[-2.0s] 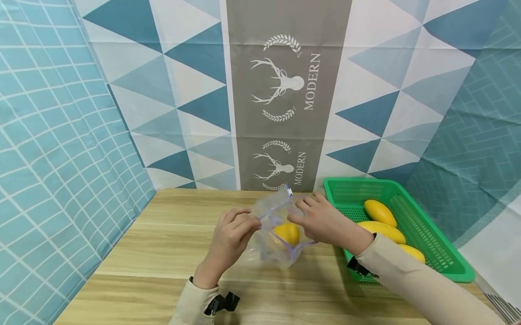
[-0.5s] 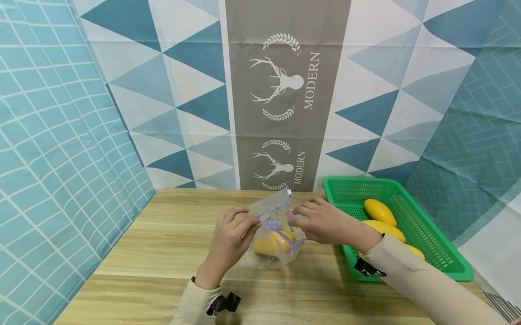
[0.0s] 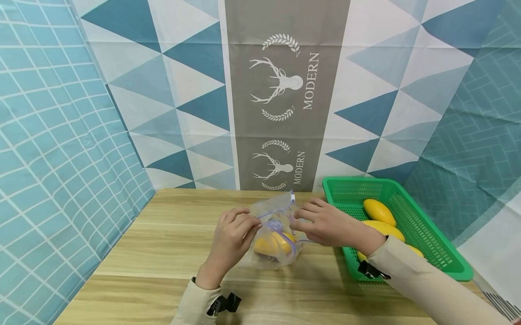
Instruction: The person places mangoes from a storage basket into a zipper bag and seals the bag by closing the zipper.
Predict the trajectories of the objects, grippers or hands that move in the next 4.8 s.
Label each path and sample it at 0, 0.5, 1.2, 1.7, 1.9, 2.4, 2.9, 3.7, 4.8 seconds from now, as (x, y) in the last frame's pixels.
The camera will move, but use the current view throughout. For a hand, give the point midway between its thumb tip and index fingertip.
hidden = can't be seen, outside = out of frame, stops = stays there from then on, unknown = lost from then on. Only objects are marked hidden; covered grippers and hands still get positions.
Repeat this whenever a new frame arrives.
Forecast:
right hand: (295, 231) (294, 230) (316, 211) (335, 201) (340, 199) (353, 196) (362, 196) (374, 203) (376, 213)

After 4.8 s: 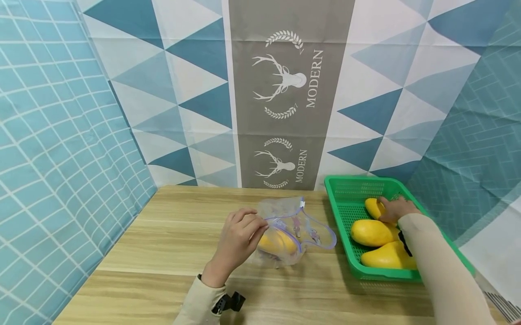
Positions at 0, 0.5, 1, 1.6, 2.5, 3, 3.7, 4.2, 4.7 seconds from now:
yellow mango: (379, 209) (369, 209) (357, 210) (355, 209) (355, 206) (356, 204) (358, 201) (359, 199) (358, 196)
right hand: (378, 212) (367, 213) (353, 213) (352, 212) (352, 209) (354, 205) (357, 204) (361, 202) (361, 201)

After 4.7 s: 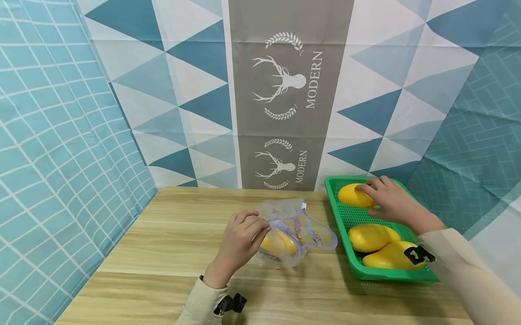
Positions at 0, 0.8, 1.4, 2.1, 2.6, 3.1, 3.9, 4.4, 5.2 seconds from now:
yellow mango: (357, 196) (353, 198) (344, 207) (330, 222) (314, 228) (306, 231) (299, 233) stops
right hand: (360, 201) (359, 204) (350, 212) (336, 229) (320, 237) (308, 240) (297, 240) (297, 238) (303, 229)

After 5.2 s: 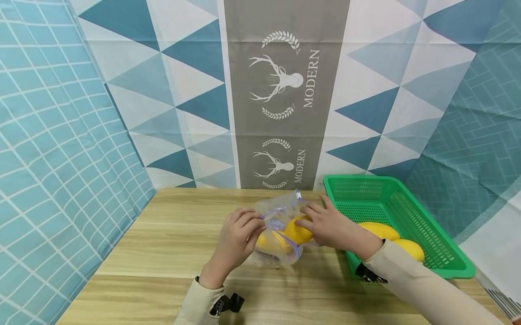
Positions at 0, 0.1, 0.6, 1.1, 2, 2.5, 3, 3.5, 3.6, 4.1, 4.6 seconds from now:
clear zipper bag: (281, 229) (281, 230) (281, 229) (283, 229) (282, 230) (285, 232) (288, 235) stops
yellow mango: (300, 231) (299, 231) (287, 247) (284, 251) (281, 251) (281, 253) stops
right hand: (301, 229) (301, 228) (299, 226) (298, 226) (298, 228) (298, 234) (301, 234) (310, 231) (312, 231) (329, 227) (339, 224)

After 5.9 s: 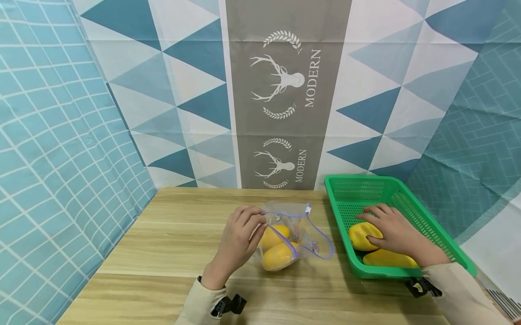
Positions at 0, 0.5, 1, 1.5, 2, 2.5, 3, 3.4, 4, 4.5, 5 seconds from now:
large yellow mango: (370, 237) (370, 237) (369, 237) (369, 236) (366, 235) (365, 236) (368, 236) (367, 235) (363, 228) (362, 220) (362, 219)
right hand: (360, 231) (361, 234) (364, 237) (363, 239) (359, 238) (360, 240) (365, 240) (366, 236) (359, 229) (360, 222) (360, 221)

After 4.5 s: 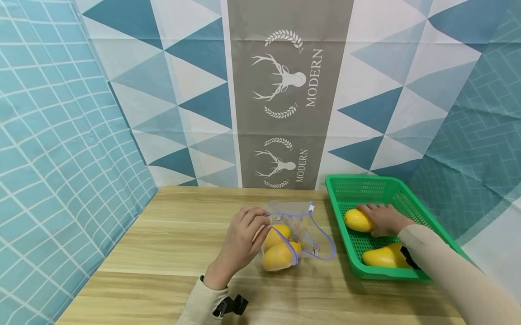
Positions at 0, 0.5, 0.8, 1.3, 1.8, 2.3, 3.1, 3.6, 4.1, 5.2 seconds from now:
large yellow mango: (363, 220) (362, 220) (362, 219) (364, 217) (362, 209) (361, 202) (360, 195) (357, 196) (351, 202) (335, 221)
right hand: (361, 223) (361, 222) (362, 221) (365, 220) (364, 212) (364, 205) (364, 198) (361, 198) (356, 203) (338, 221)

